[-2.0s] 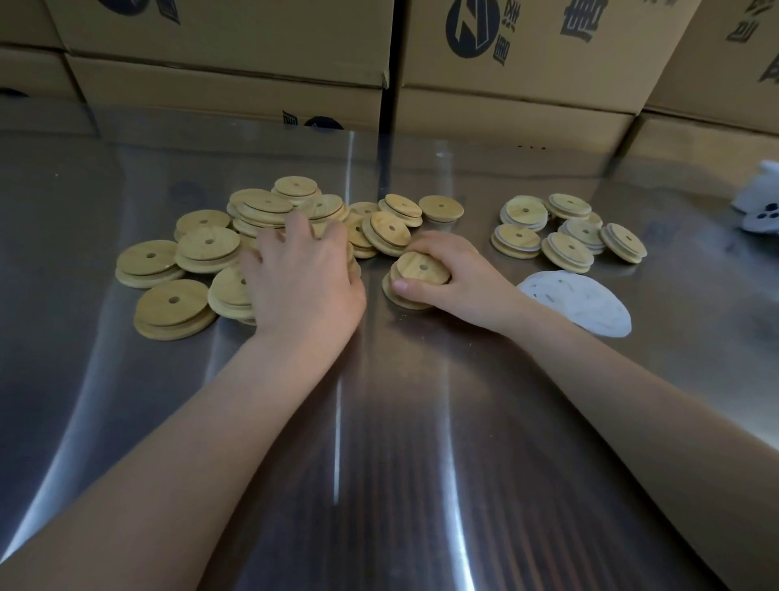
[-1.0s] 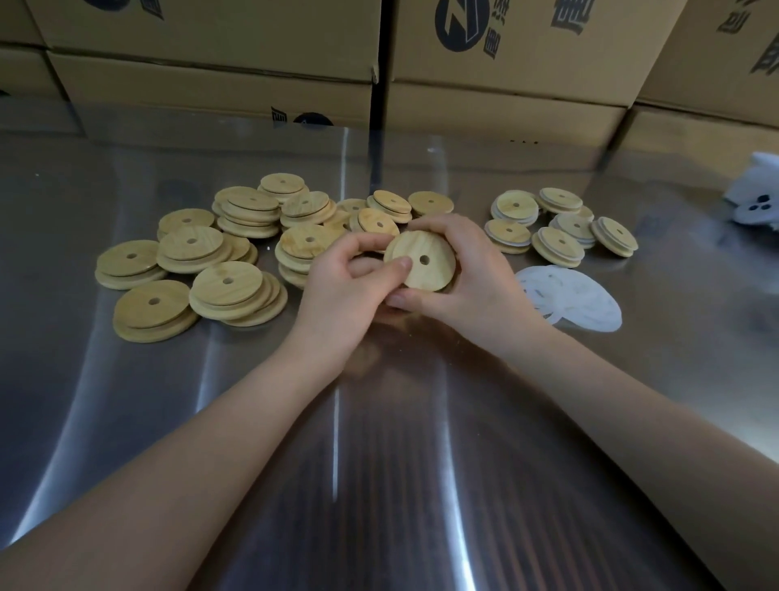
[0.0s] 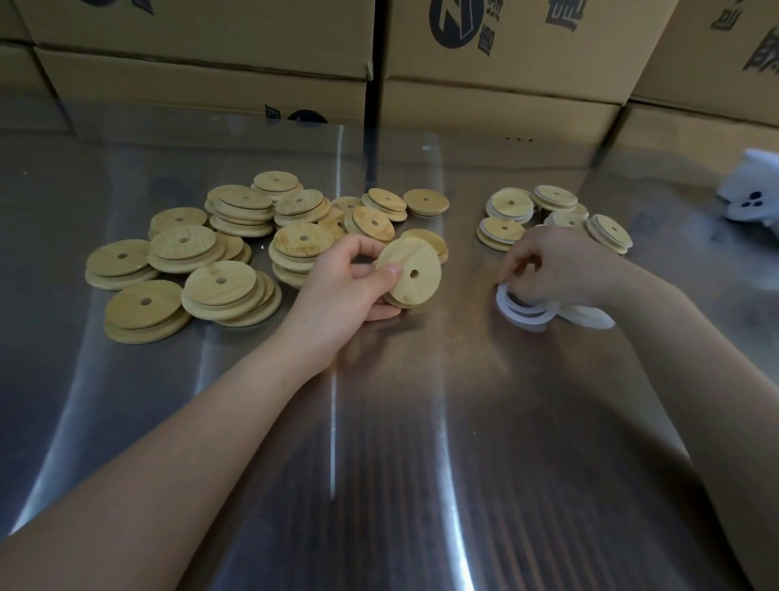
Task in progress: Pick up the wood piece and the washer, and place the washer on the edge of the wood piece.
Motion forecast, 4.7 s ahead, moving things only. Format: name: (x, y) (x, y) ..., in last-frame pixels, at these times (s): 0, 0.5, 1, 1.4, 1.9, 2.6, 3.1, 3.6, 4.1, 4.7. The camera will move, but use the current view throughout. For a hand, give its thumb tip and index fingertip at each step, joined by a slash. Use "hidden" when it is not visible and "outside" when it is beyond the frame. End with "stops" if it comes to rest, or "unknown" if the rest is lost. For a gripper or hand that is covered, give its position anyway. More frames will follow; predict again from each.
round wooden lid with hole: (409, 273) (400, 267) (404, 277) (413, 280) (425, 286) (421, 283) (417, 280) (415, 285) (410, 281) (405, 256)
white silicone ring washer: (525, 301) (505, 293) (446, 314) (419, 294) (424, 285) (422, 281) stops
left hand: (397, 265)/(396, 256) (387, 248)/(389, 242) (397, 266)/(407, 242) (431, 274)/(425, 244) (417, 274)/(433, 239) (406, 260)/(421, 244) (398, 256)/(415, 243) (406, 257)/(408, 255) (400, 260)/(399, 263) (403, 258)/(395, 255)
right hand: (518, 283)/(501, 286) (510, 267)/(508, 264) (451, 284)/(453, 276) (428, 268)/(432, 263) (427, 250)/(431, 248) (437, 245)/(431, 247) (438, 247)/(433, 241) (433, 255)/(430, 251) (431, 255)/(426, 252) (434, 250)/(438, 240)

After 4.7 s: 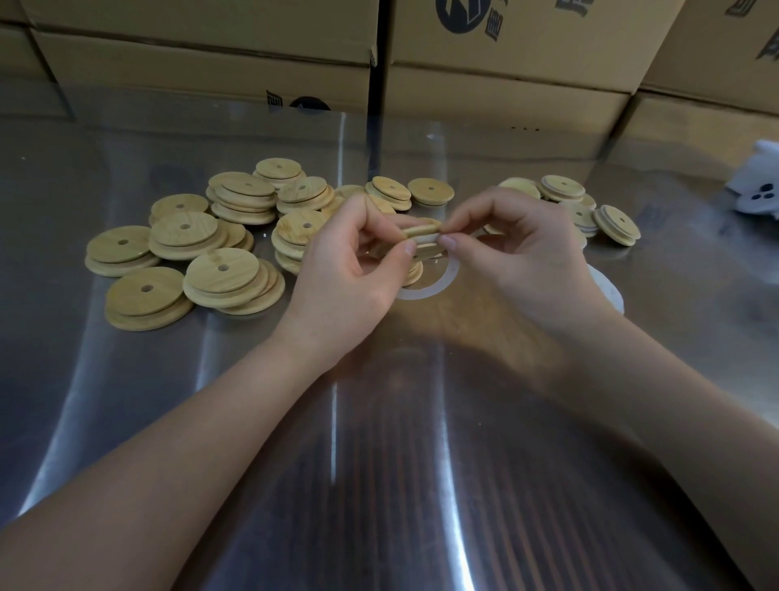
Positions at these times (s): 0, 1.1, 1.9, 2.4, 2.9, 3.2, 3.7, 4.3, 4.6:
round wooden lid with hole: (411, 244) (414, 258) (404, 249) (404, 260) (411, 263) (416, 261) (412, 260) (408, 272) (409, 274)
white silicone ring washer: (422, 268) (417, 259) (406, 246) (406, 260) (414, 263) (420, 261) (413, 260) (411, 273) (411, 275)
left hand: (409, 246)/(401, 242) (406, 245)/(423, 209) (390, 241)/(404, 202) (410, 256)/(412, 223) (407, 259)/(418, 202) (408, 256)/(424, 203) (406, 260)/(423, 218) (412, 267)/(437, 219) (410, 271)/(435, 224)
right hand: (441, 239)/(445, 228) (442, 237)/(458, 212) (441, 240)/(466, 218) (437, 244)/(460, 215) (444, 243)/(470, 209) (450, 243)/(479, 201) (445, 243)/(466, 212) (446, 250)/(473, 210) (444, 252)/(465, 212)

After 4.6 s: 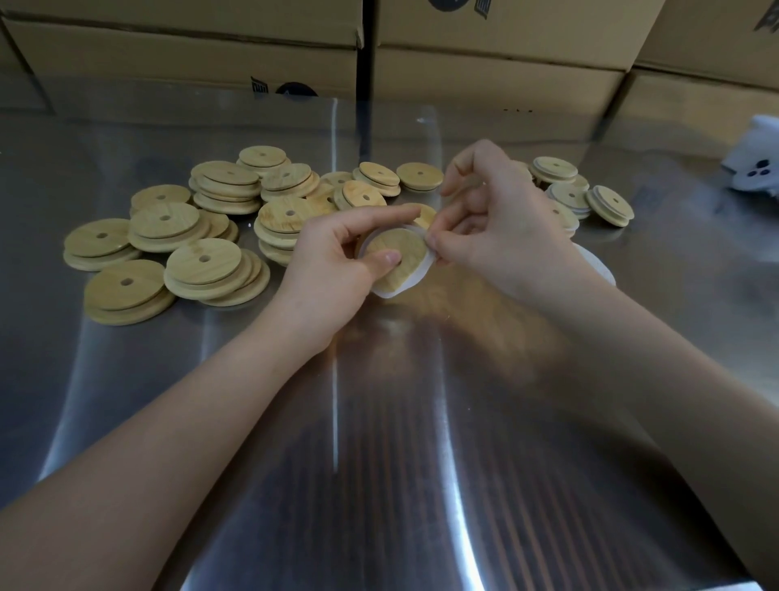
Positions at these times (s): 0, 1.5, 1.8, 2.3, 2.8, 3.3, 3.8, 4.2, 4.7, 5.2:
round wooden lid with hole: (394, 260) (398, 265) (392, 254) (391, 257) (391, 258) (391, 244) (411, 220) (407, 219) (401, 220) (453, 197)
white silicone ring washer: (397, 261) (402, 265) (396, 254) (396, 256) (391, 258) (391, 244) (411, 221) (407, 219) (401, 220) (453, 200)
left hand: (396, 257)/(419, 207) (396, 263)/(425, 214) (394, 255)/(404, 218) (396, 248)/(410, 210) (393, 251)/(404, 219) (385, 238)/(385, 201) (374, 213)/(393, 218) (368, 214)/(384, 216) (388, 235)/(385, 212) (391, 246)/(390, 223)
right hand: (430, 237)/(449, 194) (424, 239)/(451, 197) (420, 231)/(444, 190) (424, 235)/(458, 188) (422, 233)/(452, 194) (419, 219)/(419, 215) (440, 204)/(423, 211) (438, 209)/(429, 214) (426, 213)/(414, 224) (473, 195)/(472, 182)

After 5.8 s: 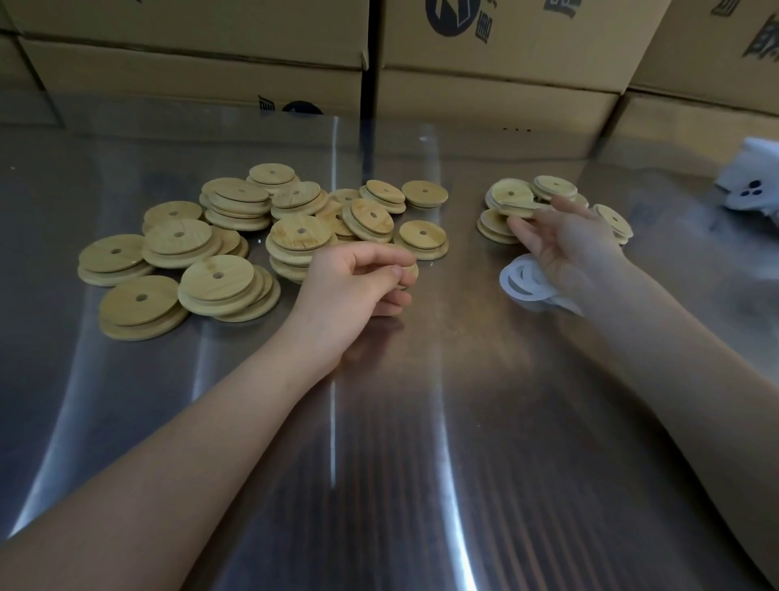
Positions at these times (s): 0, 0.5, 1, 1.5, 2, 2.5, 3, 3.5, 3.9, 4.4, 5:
round wooden lid with hole: (521, 203) (536, 211) (546, 214) stops
white silicone ring washer: (521, 205) (536, 212) stops
round wooden lid with hole: (421, 239) (421, 239) (421, 239) (424, 238) (438, 257) (437, 254) (410, 250) (401, 249) stops
white silicone ring washer: hidden hidden hidden hidden hidden hidden hidden (527, 280) (530, 284) (539, 293) (536, 295)
left hand: (393, 273)/(413, 262) (391, 274)/(412, 261) (386, 270)/(416, 262) (409, 294)/(426, 287) (395, 283)/(413, 279) (397, 263)/(404, 246) (403, 250)/(404, 239) (393, 247)/(394, 235) stops
right hand: (532, 214)/(542, 200) (550, 215)/(561, 196) (481, 235)/(460, 208) (434, 262)/(423, 244) (422, 272)/(435, 239) (421, 264)/(442, 205) (406, 266)/(421, 194) (545, 256)/(506, 256) (543, 264)/(522, 266) (533, 258)/(521, 270) (528, 276)/(518, 278)

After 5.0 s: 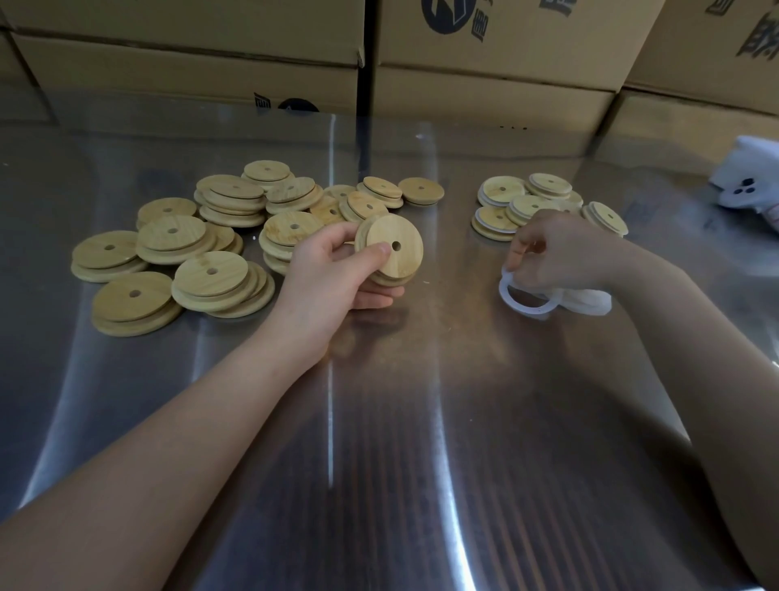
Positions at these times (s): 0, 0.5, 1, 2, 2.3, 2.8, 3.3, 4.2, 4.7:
round wooden lid with hole: (391, 249) (394, 249) (393, 251) (426, 270) (423, 266) (417, 261) (414, 258) (414, 263) (407, 254)
white silicone ring washer: (529, 291) (493, 276) (437, 274) (425, 268) (423, 265) (420, 265) (418, 262) (413, 263) (407, 253)
left hand: (386, 247)/(386, 232) (388, 245)/(391, 232) (382, 244)/(393, 232) (415, 271)/(426, 222) (413, 266)/(426, 233) (408, 254)/(405, 243) (400, 249)/(395, 252) (410, 260)/(417, 218) (396, 251)/(407, 210)
right hand: (522, 273)/(512, 275) (498, 255)/(501, 252) (446, 250)/(441, 244) (429, 233)/(429, 234) (436, 233)/(436, 233) (437, 237)/(436, 236) (434, 234)/(437, 230) (437, 235)/(429, 228) (430, 231)/(425, 221)

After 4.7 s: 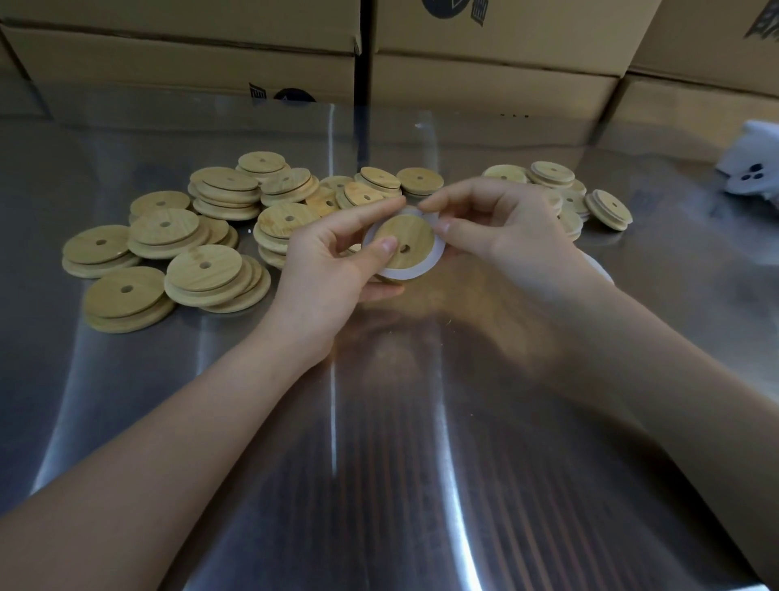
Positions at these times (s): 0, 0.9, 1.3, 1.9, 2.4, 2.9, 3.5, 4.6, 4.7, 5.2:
round wooden lid with hole: (404, 245) (394, 254) (393, 259) (394, 254) (387, 255) (388, 254) (387, 254) (387, 258) (391, 263) (385, 255)
white silicone ring washer: (405, 244) (396, 255) (397, 259) (397, 254) (391, 254) (391, 255) (394, 254) (390, 258) (395, 263) (389, 253)
left hand: (394, 242)/(405, 199) (397, 250)/(411, 199) (394, 253)/(407, 197) (392, 253)/(413, 199) (388, 251)/(416, 203) (390, 247)/(415, 199) (402, 248)/(397, 215) (398, 249)/(401, 215) (406, 251)/(402, 222) (390, 241)/(401, 207)
right hand: (429, 222)/(424, 211) (424, 238)/(417, 226) (426, 242)/(441, 218) (427, 234)/(439, 209) (425, 233)/(452, 201) (426, 227)/(448, 205) (417, 231)/(439, 199) (418, 237)/(441, 197) (418, 237)/(440, 196) (418, 237)/(449, 194)

